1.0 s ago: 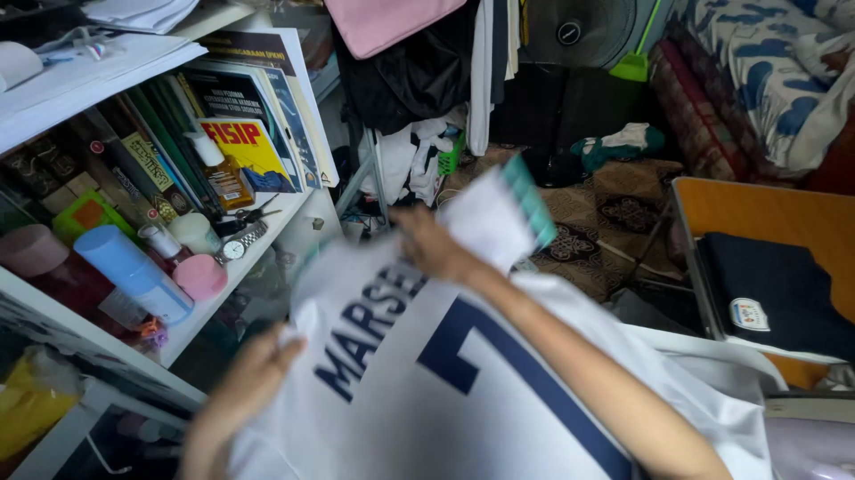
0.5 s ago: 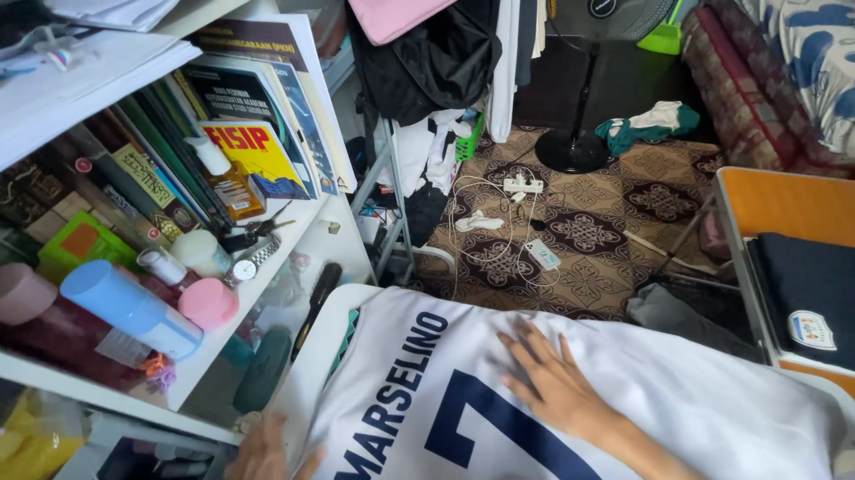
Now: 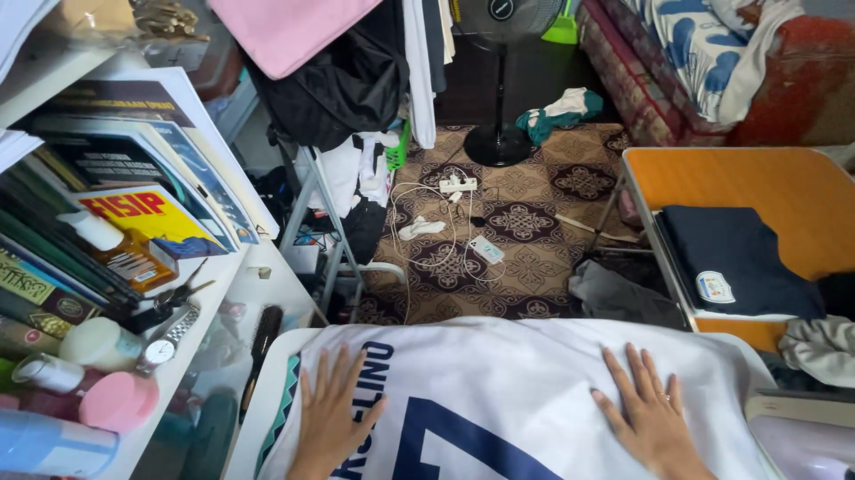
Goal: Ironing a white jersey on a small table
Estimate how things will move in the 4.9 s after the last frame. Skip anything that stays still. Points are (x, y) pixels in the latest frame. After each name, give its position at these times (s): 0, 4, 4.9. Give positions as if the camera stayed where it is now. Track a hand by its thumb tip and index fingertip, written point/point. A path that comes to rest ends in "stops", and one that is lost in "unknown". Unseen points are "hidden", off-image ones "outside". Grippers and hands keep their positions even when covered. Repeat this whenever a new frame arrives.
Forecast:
white jersey with MARSELINO 7 print: (508, 420) (514, 444) (513, 449)
left hand: (388, 402)/(366, 350) outside (294, 399)/(280, 368)
right hand: (594, 396)/(602, 345) outside/(666, 438) (650, 404)/(659, 351)

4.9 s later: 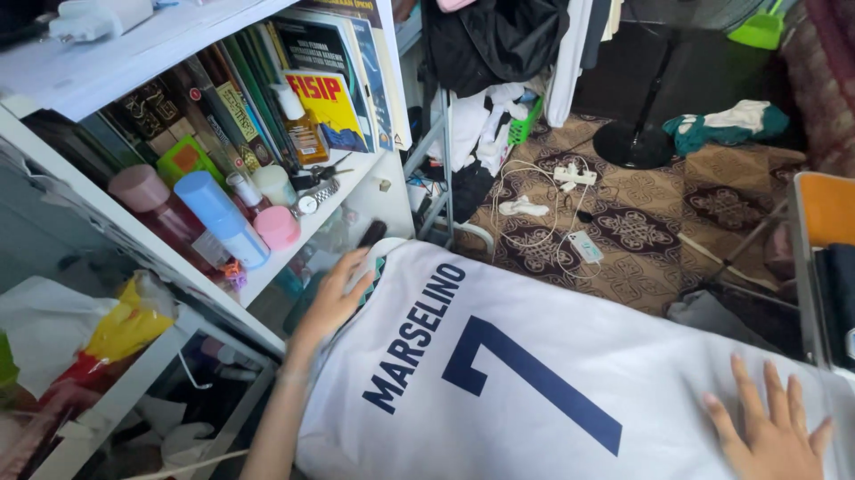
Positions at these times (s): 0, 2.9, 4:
left hand: (373, 274)/(367, 247) (319, 395)/(291, 373) (353, 394)/(297, 364)
right hand: (706, 399)/(737, 354) outside (366, 288)/(356, 250)

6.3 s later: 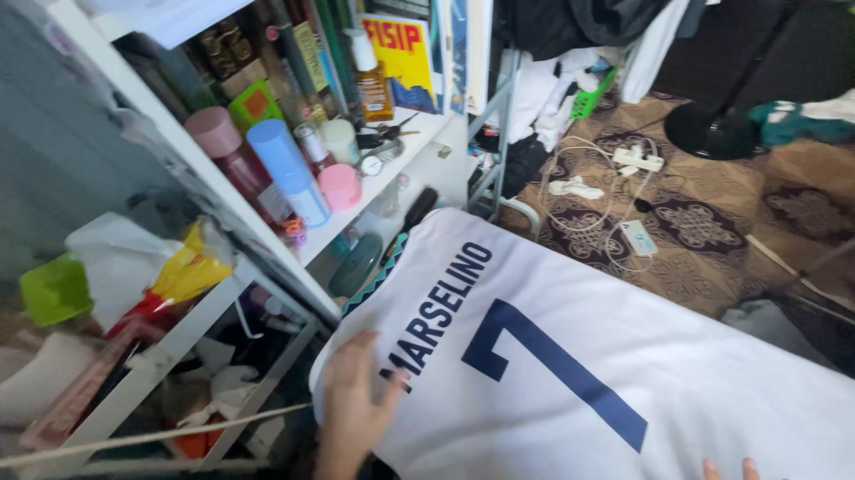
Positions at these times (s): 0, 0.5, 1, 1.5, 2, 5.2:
white jersey with MARSELINO 7 print: (568, 367) (568, 367) (568, 367) (593, 418) stops
left hand: (386, 367)/(364, 339) (462, 453)/(436, 370) outside outside outside (525, 305)/(518, 263)

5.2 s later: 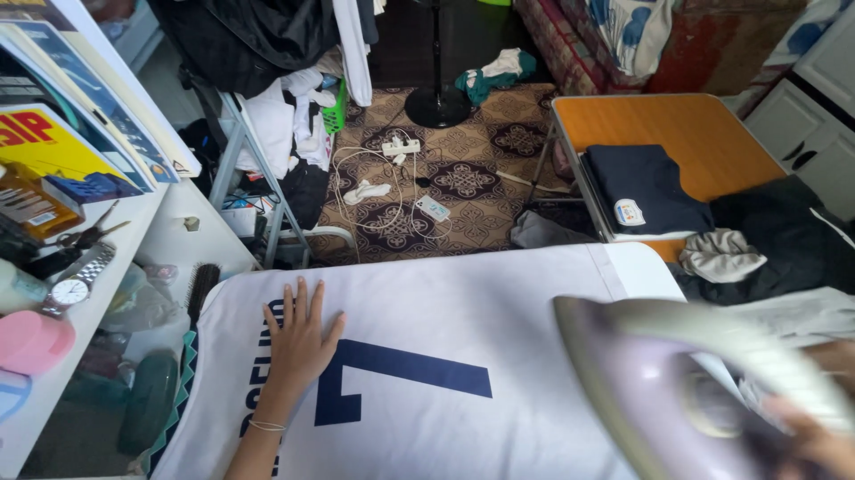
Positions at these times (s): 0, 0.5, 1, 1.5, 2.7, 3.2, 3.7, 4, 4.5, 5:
purple and white iron: (688, 389) (496, 352) (470, 315) (471, 318) (473, 313) (473, 313) (473, 313) (465, 313) (400, 319) (481, 317)
left hand: (342, 315)/(319, 281) (341, 312)/(315, 279) (320, 314)/(296, 283) (311, 316)/(291, 285) (311, 310)/(292, 280) (310, 310)/(290, 280) (308, 311)/(288, 279) (297, 310)/(282, 278) stops
right hand: (742, 392)/(741, 368) (497, 337)/(514, 315) (464, 298)/(474, 271) (463, 300)/(476, 270) unknown

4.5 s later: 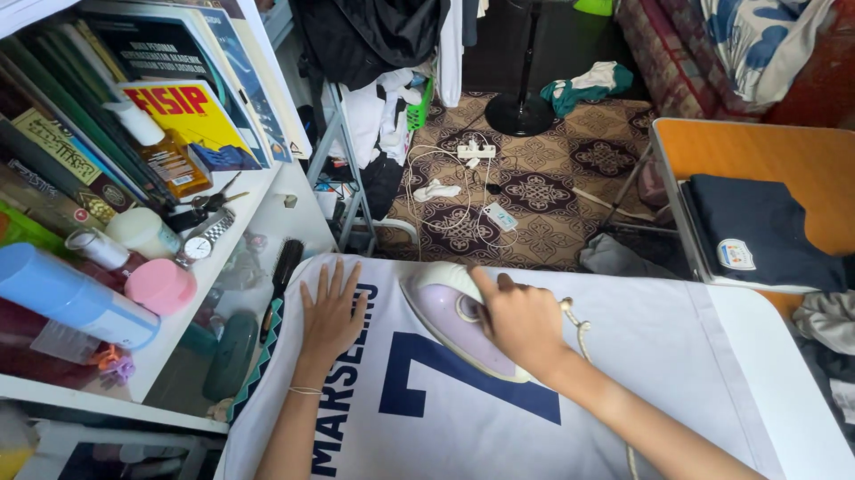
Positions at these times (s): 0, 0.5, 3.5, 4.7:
purple and white iron: (464, 320) (547, 333) (617, 366) (467, 321)
right hand: (482, 309)/(476, 273) (587, 320)/(571, 280) unknown

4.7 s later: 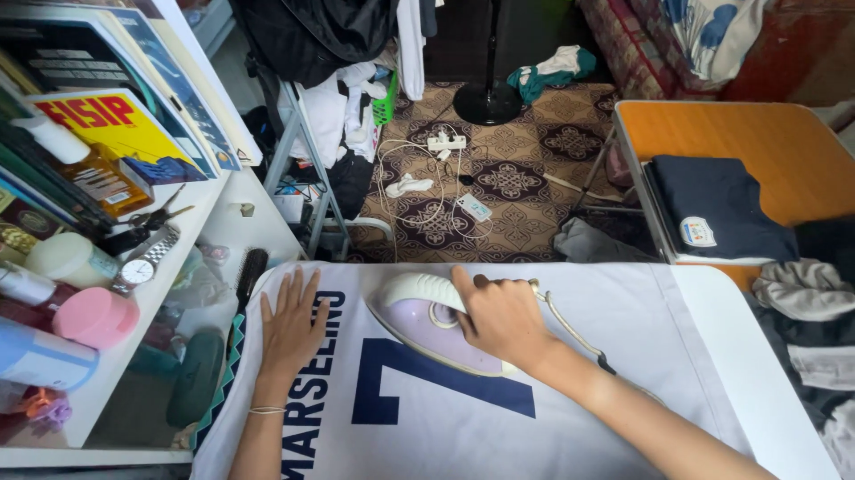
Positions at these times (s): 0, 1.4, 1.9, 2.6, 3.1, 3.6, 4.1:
purple and white iron: (438, 323) (473, 335) (473, 335) (410, 314) (462, 323) (606, 339) (448, 317)
left hand: (327, 304)/(317, 271) (323, 315)/(313, 284) (329, 311)/(314, 277) (308, 303)/(293, 271) stops
right hand: (463, 316)/(463, 277) outside (663, 425)/(661, 380) (422, 300)/(429, 268) (489, 298)/(488, 274) (631, 327)/(648, 301) (471, 299)/(479, 276)

